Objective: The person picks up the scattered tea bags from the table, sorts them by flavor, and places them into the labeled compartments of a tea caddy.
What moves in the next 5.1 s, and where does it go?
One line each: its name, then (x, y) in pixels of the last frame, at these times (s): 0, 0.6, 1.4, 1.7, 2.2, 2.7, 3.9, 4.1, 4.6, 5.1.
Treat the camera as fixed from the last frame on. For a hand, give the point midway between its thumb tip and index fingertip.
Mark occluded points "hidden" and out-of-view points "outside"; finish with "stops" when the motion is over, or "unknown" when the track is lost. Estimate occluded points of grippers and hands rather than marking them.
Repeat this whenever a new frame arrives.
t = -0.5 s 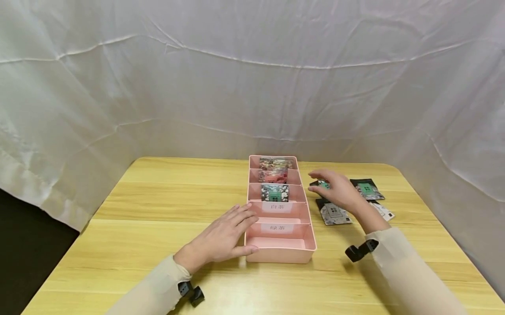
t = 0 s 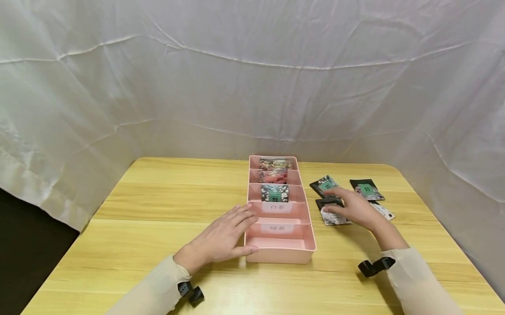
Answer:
white and black tea bag: (332, 211) (332, 211) (328, 209) (328, 209) (326, 208) (324, 210) (324, 213) (325, 209) (324, 201) (326, 191)
right hand: (324, 200) (331, 206) (333, 208) (334, 210) (333, 211) (330, 210) (332, 216) (332, 210) (333, 204) (336, 192)

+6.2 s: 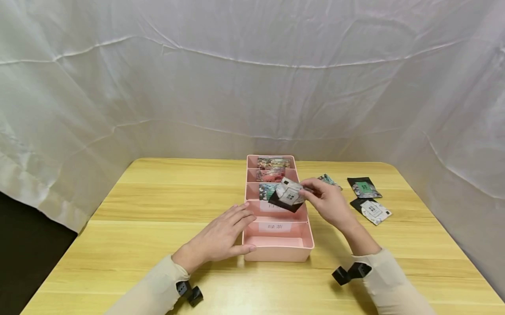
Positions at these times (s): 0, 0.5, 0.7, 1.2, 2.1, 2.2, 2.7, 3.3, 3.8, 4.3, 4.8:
white and black tea bag: (288, 195) (282, 209) (280, 211) stops
right hand: (300, 189) (290, 199) (287, 203) (283, 209) (304, 192) (307, 190) (328, 181) (333, 183) (330, 182) (331, 182) (331, 176)

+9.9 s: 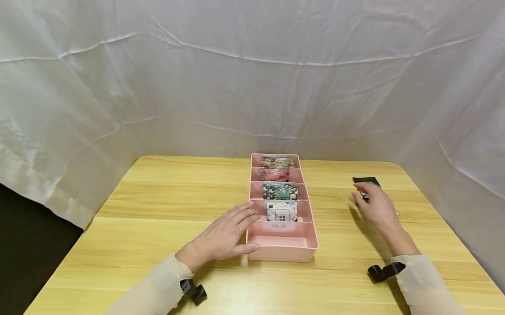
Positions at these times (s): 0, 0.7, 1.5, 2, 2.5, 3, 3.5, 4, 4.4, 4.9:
green and black tea bag: (366, 182) (366, 182) (366, 182) (370, 187) (368, 185) (365, 183) (364, 184) (360, 181) (355, 173) (341, 173)
right hand: (355, 188) (366, 192) (379, 194) (378, 192) (377, 187) (371, 183) (374, 184) (366, 186) (358, 180) (349, 176)

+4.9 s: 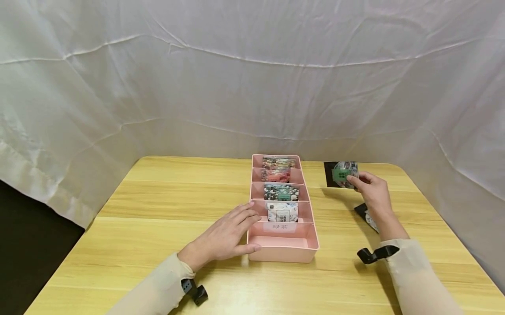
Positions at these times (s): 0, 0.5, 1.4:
green and black tea bag: (342, 174) (331, 173) hidden
right hand: (350, 177) (340, 174) unknown

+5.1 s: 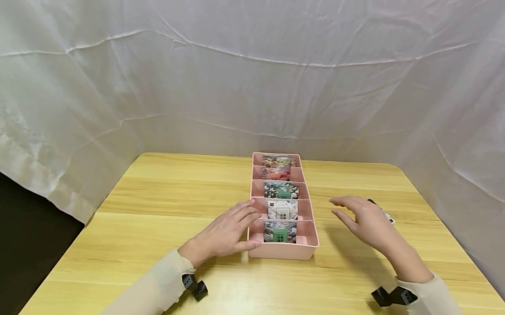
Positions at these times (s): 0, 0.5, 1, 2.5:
right hand: (333, 206) (359, 201) (372, 206) (376, 214)

